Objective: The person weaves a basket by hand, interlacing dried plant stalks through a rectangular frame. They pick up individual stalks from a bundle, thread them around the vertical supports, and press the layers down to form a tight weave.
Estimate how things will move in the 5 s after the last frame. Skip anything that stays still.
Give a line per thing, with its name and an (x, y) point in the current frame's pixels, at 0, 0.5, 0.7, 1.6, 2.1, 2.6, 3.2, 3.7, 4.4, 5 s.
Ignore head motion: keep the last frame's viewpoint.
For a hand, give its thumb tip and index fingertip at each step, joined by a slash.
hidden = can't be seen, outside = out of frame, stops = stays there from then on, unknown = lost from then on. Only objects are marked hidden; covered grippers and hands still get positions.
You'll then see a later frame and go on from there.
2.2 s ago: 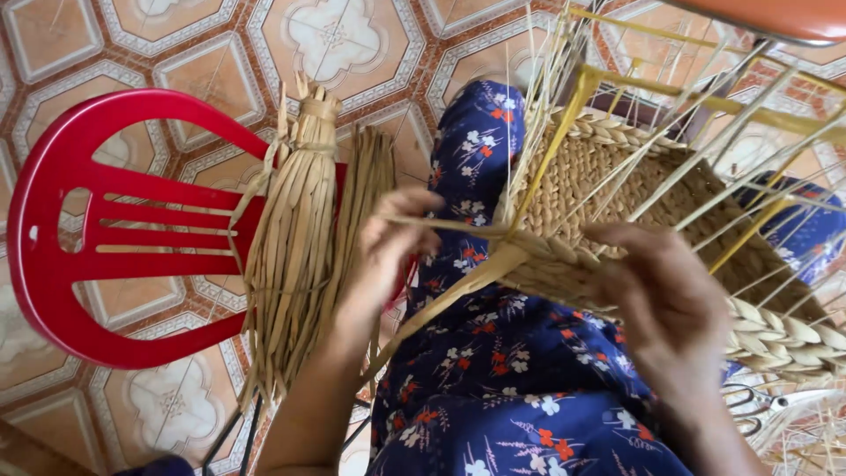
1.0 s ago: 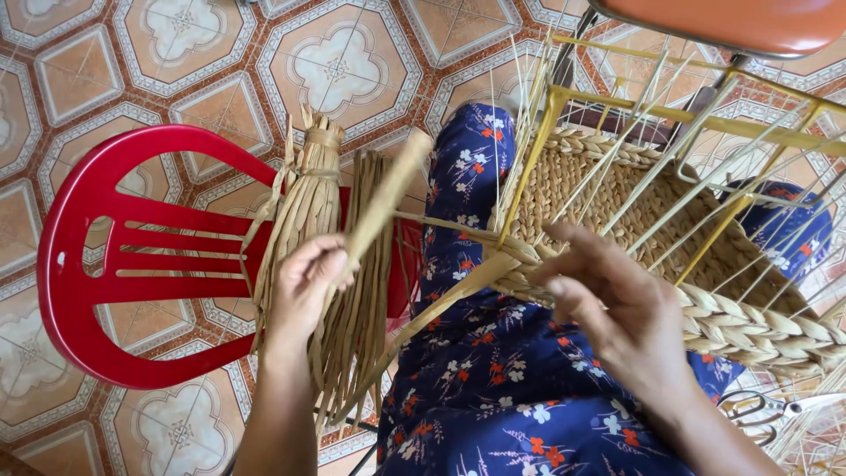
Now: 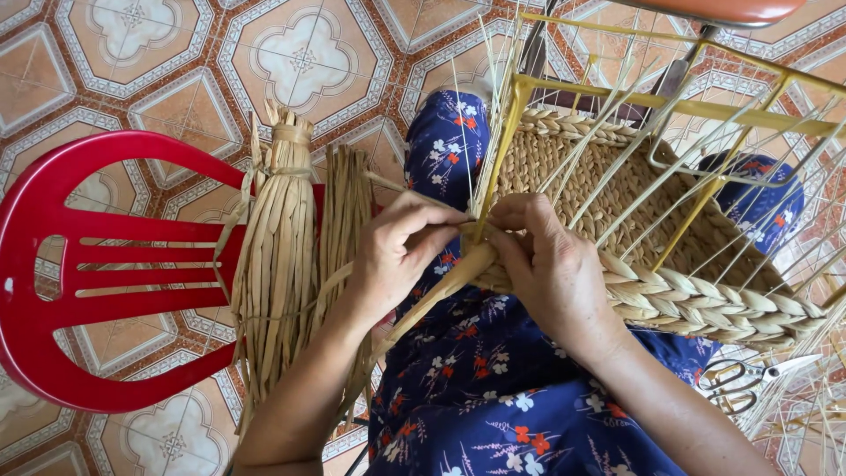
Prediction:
woven basket with yellow wire frame: (641, 205) (635, 208) (642, 208) (659, 208) (687, 153) (604, 174) (615, 178) (613, 171) (672, 170) (642, 176)
dried plant stalk: (338, 278) (449, 241) (435, 237) (464, 219) (485, 191) (704, 396) (618, 294) outside (784, 262) (603, 190)
dried plant stalk: (430, 301) (430, 301) (430, 301) (402, 245) (676, 341) (598, 346) (629, 342) (635, 339) (660, 349) (646, 243)
left hand: (455, 231)/(458, 215) (463, 242)/(464, 231) (464, 262)/(440, 213) (469, 234)/(472, 219) (421, 83)/(406, 63) (447, 142)/(436, 117) (498, 126)/(484, 93) (782, 254)/(789, 237) (819, 278)/(803, 253) (742, 287)/(777, 263)
right hand: (493, 234)/(504, 211) (496, 242)/(500, 207) (495, 246)/(497, 213) (477, 243)/(503, 215) outside (804, 260)/(802, 233) (794, 272)/(805, 250) (816, 273)/(813, 265) (798, 274)/(813, 249) outside/(845, 264)

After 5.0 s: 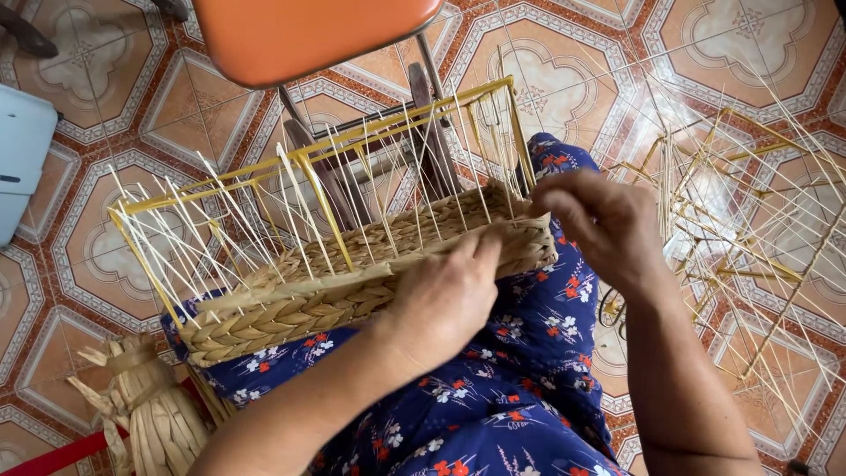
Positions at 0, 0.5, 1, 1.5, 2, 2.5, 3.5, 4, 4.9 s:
dried plant stalk: (324, 283) (302, 263) (312, 270) (325, 362) (461, 286) (448, 245) (409, 301) (430, 351) (402, 217)
dried plant stalk: (399, 283) (342, 227) (334, 211) (299, 252) (467, 250) (459, 204) (443, 111) (443, 249) hidden
left hand: (484, 266)/(492, 229) (483, 237)/(470, 232) (477, 216)/(469, 228) (499, 275)/(453, 186) (449, 258)/(433, 251) (434, 246)/(429, 257) (461, 211)/(478, 206) (426, 262)/(410, 247) (437, 249)/(404, 222)
right hand: (546, 194)/(539, 192) (503, 217)/(506, 198) (510, 215)/(513, 199) (498, 219)/(495, 221) (500, 215)/(505, 211) (478, 251)/(465, 223) (502, 207)/(498, 203) (496, 211)/(493, 209) (458, 232)/(460, 217)

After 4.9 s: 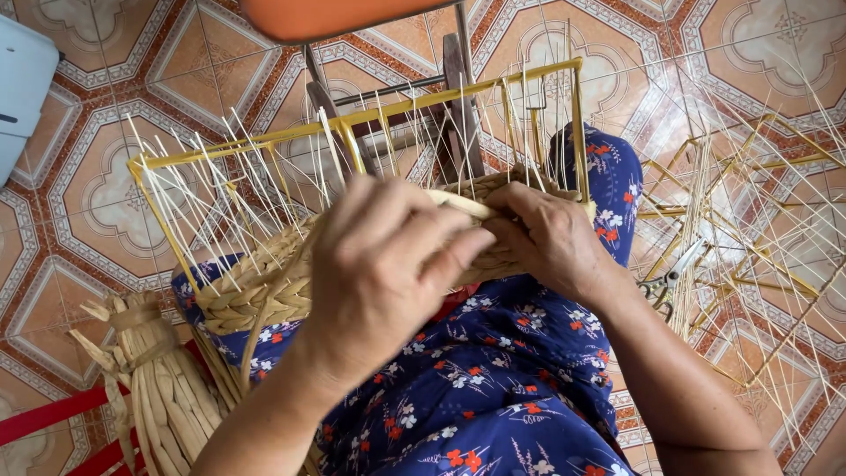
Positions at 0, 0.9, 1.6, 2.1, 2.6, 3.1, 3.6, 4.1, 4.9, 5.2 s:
woven basket with yellow wire frame: (383, 218) (383, 212) (389, 208) (387, 211) (392, 205) (392, 204) stops
dried plant stalk: (443, 201) (451, 245) (255, 293) (295, 322) (297, 333) (299, 343) (230, 236) (419, 299) (186, 327) (189, 386)
dried plant stalk: hidden (314, 332) (353, 219) (376, 155) (503, 235) (343, 246) (292, 238) (355, 249) (427, 262) (405, 243)
left hand: (485, 237)/(455, 205) (464, 258)/(434, 198) (432, 272)/(448, 237) (459, 231)/(456, 229) (493, 245)/(487, 237) (437, 256)/(435, 216) (436, 241)/(414, 221) (446, 196)/(460, 205) (403, 295)/(394, 235) (387, 268)/(387, 255)
right hand: (492, 223)/(495, 208) (491, 231)/(482, 211) (527, 191)/(520, 189) (486, 214)/(485, 199) (475, 218)/(476, 197) (499, 213)/(481, 196) (458, 217)/(460, 204) (478, 196)/(480, 200) (448, 216)/(454, 189) (423, 252)/(415, 212)

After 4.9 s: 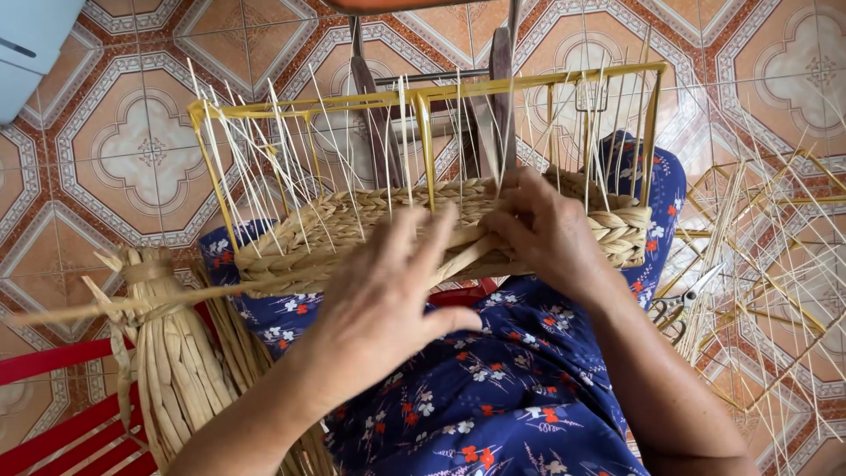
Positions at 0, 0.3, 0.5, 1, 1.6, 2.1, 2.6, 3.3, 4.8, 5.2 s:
woven basket with yellow wire frame: (436, 192) (438, 191) (437, 191) (440, 192) (442, 191) (442, 185) (447, 190) (443, 192) (449, 188) (458, 189)
dried plant stalk: (218, 292) (219, 352) (197, 318) (239, 347) (438, 249) (241, 124) (457, 44) (427, 141) (189, 305) (160, 314)
dried plant stalk: (463, 259) (448, 237) (404, 182) (445, 167) hidden hidden hidden (401, 276) (389, 269) (418, 215)
left hand: (440, 289)/(441, 228) (426, 260)/(425, 247) (458, 235)/(433, 213) (496, 248)/(490, 240) (420, 256)/(424, 226) (459, 259)/(433, 243) (434, 176)/(413, 118) (338, 262)/(345, 267) (296, 347)/(309, 344) (421, 238)/(420, 247)
right hand: (491, 217)/(500, 191) (466, 249)/(464, 208) (470, 223)/(474, 210) (481, 219)/(479, 194) (489, 194)/(491, 178) (454, 211)/(459, 194) (450, 208)/(460, 212) (463, 210)/(456, 201) (427, 263)/(416, 226) (449, 227)/(444, 212)

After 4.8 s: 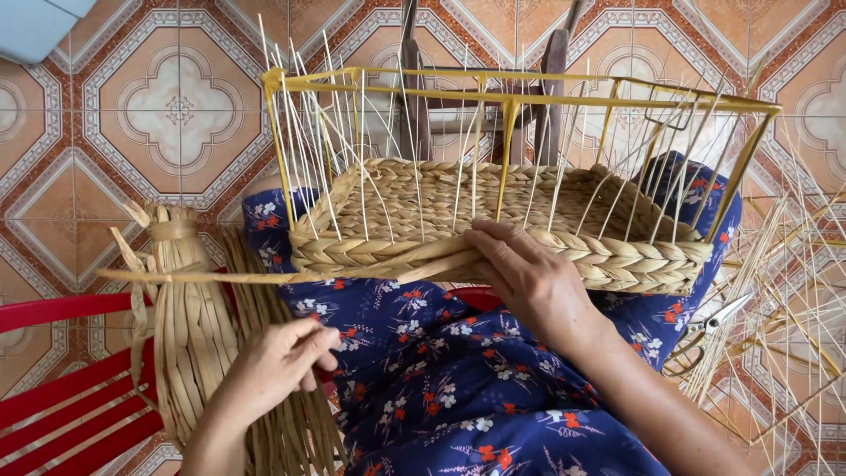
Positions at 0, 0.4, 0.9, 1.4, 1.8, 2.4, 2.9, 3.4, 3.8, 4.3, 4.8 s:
woven basket with yellow wire frame: (509, 196) (514, 197) (506, 193) (491, 198) (469, 192) (488, 182) (515, 203) stops
dried plant stalk: (278, 278) (236, 282) (280, 342) (403, 273) (268, 322) (268, 322) (268, 322) (309, 318) (311, 302) (292, 309) (229, 197)
dried plant stalk: (436, 267) (458, 220) (491, 304) (393, 253) hidden hidden hidden hidden (545, 359) (538, 179) (501, 154)
dried plant stalk: hidden hidden hidden hidden hidden (177, 320) (466, 275) (472, 247) (346, 289) (317, 309) (278, 337)
left hand: (320, 328)/(332, 327) (467, 240)/(463, 249) (502, 278)/(495, 267) (432, 270)/(423, 256) (228, 267)/(227, 263) (126, 266)/(112, 254) (459, 290)/(459, 263) (472, 243)/(466, 232) (486, 255)/(472, 244) (435, 271)/(458, 240) (461, 242)/(441, 239)
right hand: (474, 267)/(471, 229) (498, 234)/(496, 218) (498, 225)/(492, 214) (491, 231)/(494, 220) (537, 234)/(532, 236) (539, 227)/(528, 219) (493, 239)/(504, 218) (499, 248)/(513, 241) (503, 278)/(508, 271) (515, 219)/(527, 208) (478, 229)/(482, 221)

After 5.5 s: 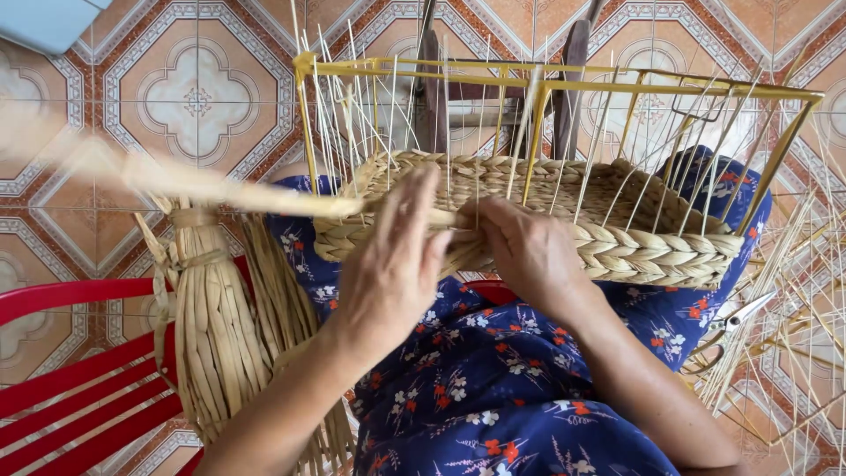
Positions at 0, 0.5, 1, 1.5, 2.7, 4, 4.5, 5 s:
dried plant stalk: (225, 192) (277, 237) (272, 244) (371, 219) (370, 241) (252, 240) (226, 253) (242, 321)
dried plant stalk: (297, 352) (305, 323) (312, 146) (246, 118) hidden (233, 306) (276, 101) (153, 149)
left hand: (445, 222)/(425, 177) (428, 253)/(441, 226) (436, 232)/(434, 222) (409, 213)/(448, 204) (349, 264)/(347, 237) (360, 249)/(367, 211) (379, 216)/(371, 220) (405, 239)/(394, 175)
right hand: (483, 218)/(472, 216) (506, 194)/(516, 169) (454, 217)/(460, 205) (458, 206)/(462, 193) (425, 245)/(423, 225) (435, 200)/(437, 200) (409, 210)/(412, 195) (406, 211)/(405, 210)

